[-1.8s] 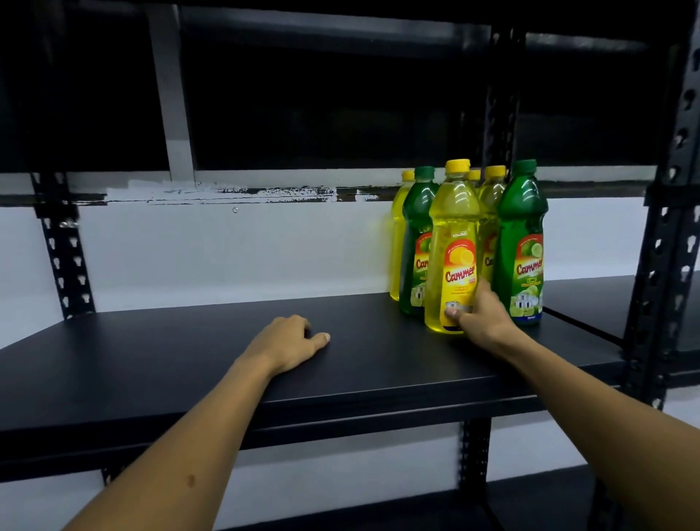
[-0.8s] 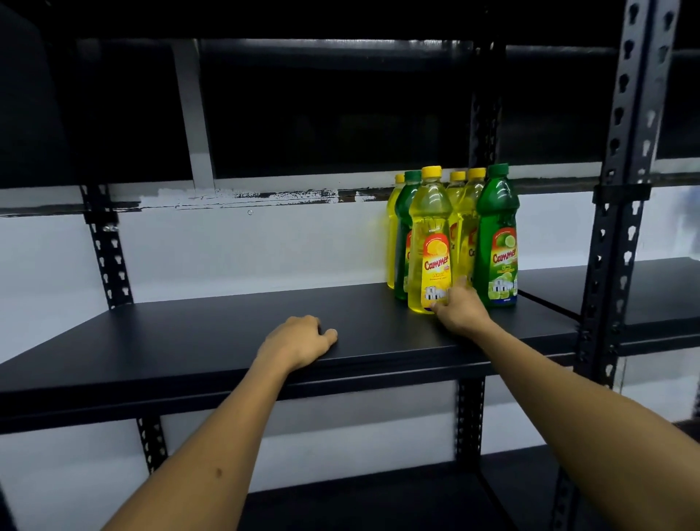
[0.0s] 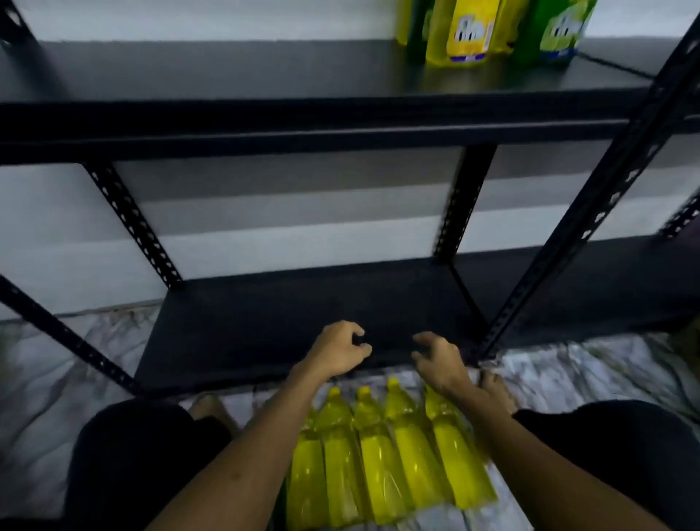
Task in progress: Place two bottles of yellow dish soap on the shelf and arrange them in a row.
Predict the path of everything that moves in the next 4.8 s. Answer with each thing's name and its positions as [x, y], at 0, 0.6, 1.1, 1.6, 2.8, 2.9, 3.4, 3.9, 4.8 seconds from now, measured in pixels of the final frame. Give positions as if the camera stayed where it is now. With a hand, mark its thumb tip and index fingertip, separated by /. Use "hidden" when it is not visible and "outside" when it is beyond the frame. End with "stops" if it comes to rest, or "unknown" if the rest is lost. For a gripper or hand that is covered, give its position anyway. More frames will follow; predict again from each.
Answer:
yellow dish soap bottle: [381, 460] [381, 460] [377, 455] [382, 451] [321, 366] [312, 339] [271, 112] outside outside
yellow dish soap bottle: [459, 449] [459, 449] [451, 443] [453, 447] [392, 359] [394, 332] [379, 100] outside outside
left hand: [370, 345]/[362, 331] [376, 439]/[373, 441] [396, 450]/[374, 442] [418, 441]/[367, 430] [347, 374]/[319, 354] [338, 348]/[306, 329] [316, 120]/[270, 59] outside outside
right hand: [413, 354]/[415, 340] [448, 447]/[466, 436] [438, 432]/[471, 424] [440, 446]/[464, 431] [371, 381]/[387, 350] [368, 356]/[386, 323] [329, 148]/[352, 76] outside outside

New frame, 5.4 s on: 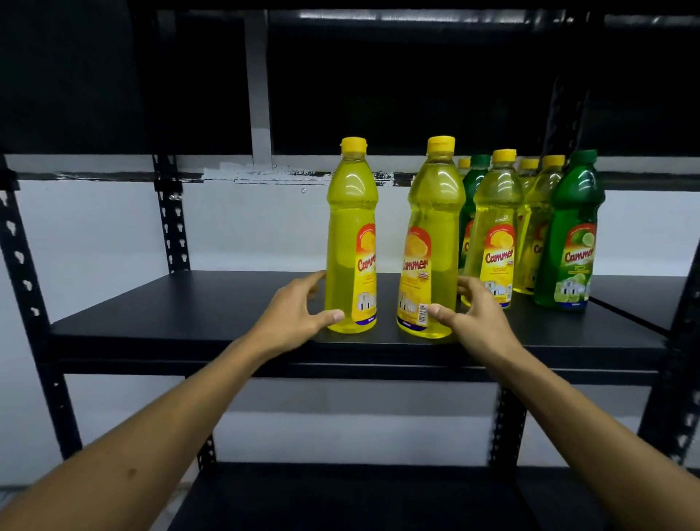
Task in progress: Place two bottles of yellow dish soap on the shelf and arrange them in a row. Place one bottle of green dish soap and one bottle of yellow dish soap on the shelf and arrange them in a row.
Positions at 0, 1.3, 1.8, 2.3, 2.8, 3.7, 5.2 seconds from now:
yellow dish soap bottle: [352, 239] [361, 232] [361, 227] [361, 226] [360, 225] [420, 228] [418, 305]
yellow dish soap bottle: [433, 241] [421, 230] [414, 224] [413, 223] [405, 220] [405, 220] hidden
left hand: [343, 316]/[331, 273] [371, 285]/[350, 277] [368, 275]/[349, 265] [369, 275]/[352, 267] [346, 289]/[333, 288] [348, 290]/[341, 297] outside
right hand: [425, 307]/[450, 279] [402, 283]/[429, 271] [401, 270]/[424, 262] [399, 267]/[423, 263] [345, 273]/[376, 255] [413, 276]/[431, 261] outside

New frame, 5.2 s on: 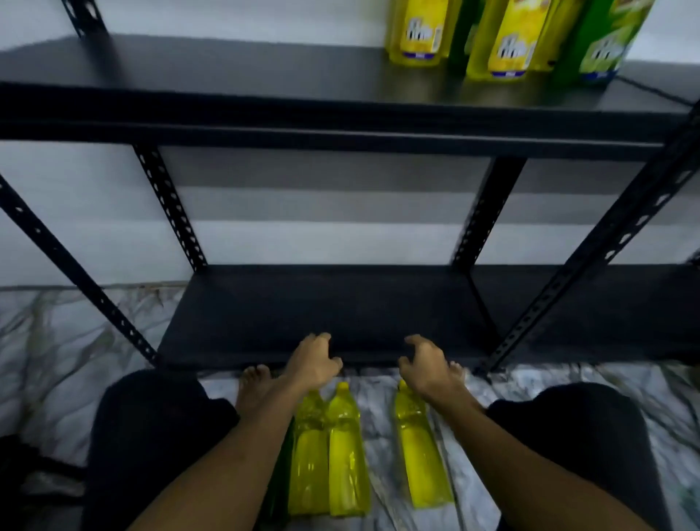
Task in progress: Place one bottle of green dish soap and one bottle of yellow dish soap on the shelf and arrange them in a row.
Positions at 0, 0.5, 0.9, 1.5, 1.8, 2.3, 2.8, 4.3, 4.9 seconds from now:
yellow dish soap bottle: [421, 449] [421, 449] [423, 441] [414, 448] [400, 420] [413, 322] [456, 115] outside outside
green dish soap bottle: [280, 476] [280, 476] [269, 456] [272, 452] [303, 426] [334, 310] [346, 100] outside outside
left hand: [339, 357]/[325, 332] [322, 445]/[302, 438] [300, 458]/[248, 453] [283, 449]/[261, 443] [328, 438]/[297, 443] [356, 343]/[324, 318] [386, 158]/[342, 126] [369, 19]/outside [338, 14]/outside
right hand: [403, 357]/[408, 338] [408, 447]/[430, 431] [399, 461]/[436, 441] [392, 463]/[424, 449] [386, 445]/[409, 425] [391, 367]/[416, 324] [416, 191]/[452, 118] [388, 20]/outside [411, 34]/outside

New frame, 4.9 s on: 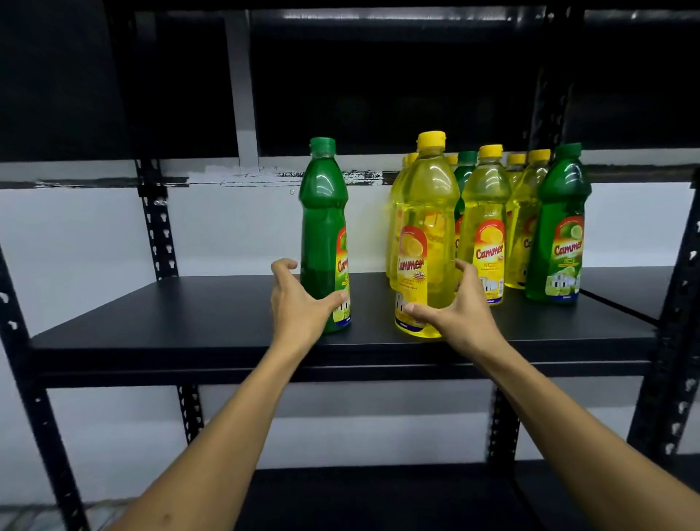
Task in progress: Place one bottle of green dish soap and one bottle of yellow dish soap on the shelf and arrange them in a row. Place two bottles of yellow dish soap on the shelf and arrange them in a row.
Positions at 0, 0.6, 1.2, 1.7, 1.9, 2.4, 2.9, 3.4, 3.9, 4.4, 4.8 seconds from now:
green dish soap bottle: [325, 238] [319, 236] [319, 236] [318, 236] [318, 237] [318, 236] [336, 230] [354, 221] stops
left hand: [349, 293]/[300, 264] [329, 293]/[309, 280] [330, 293]/[306, 281] [329, 298]/[303, 276] [308, 314]/[298, 279] [285, 314]/[290, 311] [291, 304]/[290, 302] [292, 296]/[291, 295] [291, 296]/[292, 294] [286, 309]/[279, 313] [302, 426]/[289, 364]
right hand: [403, 305]/[451, 256] [409, 293]/[437, 269] [416, 280]/[441, 270] [410, 277]/[437, 271] [409, 277]/[437, 270] [331, 303]/[367, 279] [326, 278]/[349, 264] [349, 263]/[364, 251] [352, 263]/[366, 250] [345, 299]/[348, 299] [362, 431]/[362, 375]

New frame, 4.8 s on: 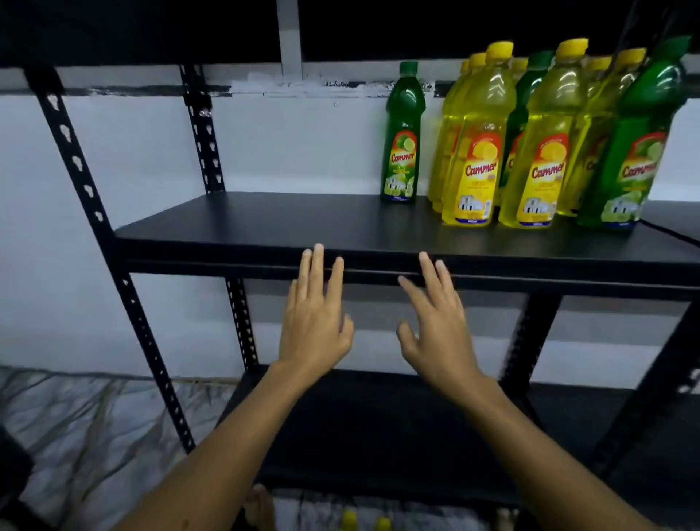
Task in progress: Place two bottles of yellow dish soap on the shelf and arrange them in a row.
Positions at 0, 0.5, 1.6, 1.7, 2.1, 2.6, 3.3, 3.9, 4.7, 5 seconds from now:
yellow dish soap bottle: [349, 520] [349, 520] [324, 525] [328, 530] outside [330, 467] [325, 200] [333, 135] stops
yellow dish soap bottle: [384, 524] [384, 524] outside outside outside [394, 458] [403, 208] [396, 136] stops
left hand: [347, 314]/[337, 262] [339, 525]/[323, 511] outside outside outside [354, 465]/[333, 432] [347, 239]/[335, 210] [354, 169]/[332, 140] [348, 190]/[324, 164] [351, 202]/[333, 188]
right hand: [401, 322]/[404, 276] [393, 524]/[404, 516] outside outside outside [389, 449]/[397, 427] [387, 246]/[396, 211] [394, 165]/[420, 114] [392, 185]/[418, 149] [385, 198]/[415, 161]

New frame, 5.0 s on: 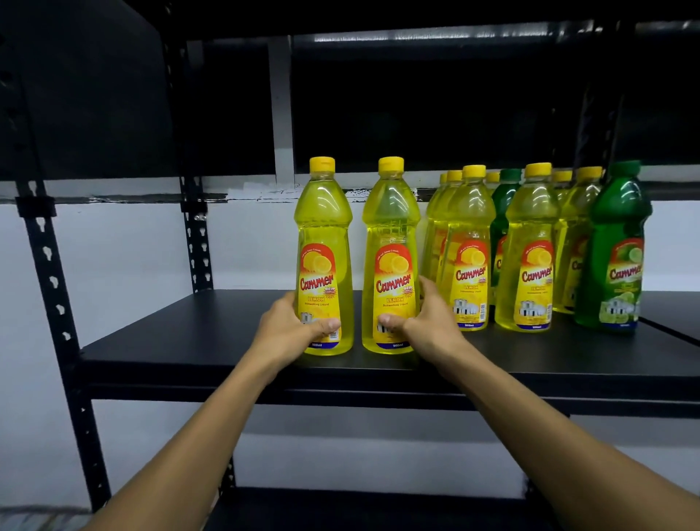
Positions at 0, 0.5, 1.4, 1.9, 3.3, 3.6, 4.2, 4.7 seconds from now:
yellow dish soap bottle: [468, 251] [468, 251] [468, 251] [468, 251] [468, 251] [467, 252] [427, 259] [282, 257]
yellow dish soap bottle: [324, 259] [330, 254] [330, 254] [332, 253] [395, 251] stops
yellow dish soap bottle: [390, 258] [382, 242] [365, 238] stops
left hand: [342, 319]/[323, 303] [346, 305]/[327, 293] [340, 319]/[332, 299] [289, 328]/[296, 322] [346, 324]/[354, 323] [345, 323]/[353, 323] [312, 332]/[307, 334] [239, 309]/[233, 303]
right hand: [377, 314]/[406, 274] [383, 292]/[404, 275] [392, 303]/[408, 292] [309, 306]/[340, 288] [462, 284]/[483, 266] [442, 304]/[484, 278] [401, 331]/[450, 299] [283, 350]/[305, 303]

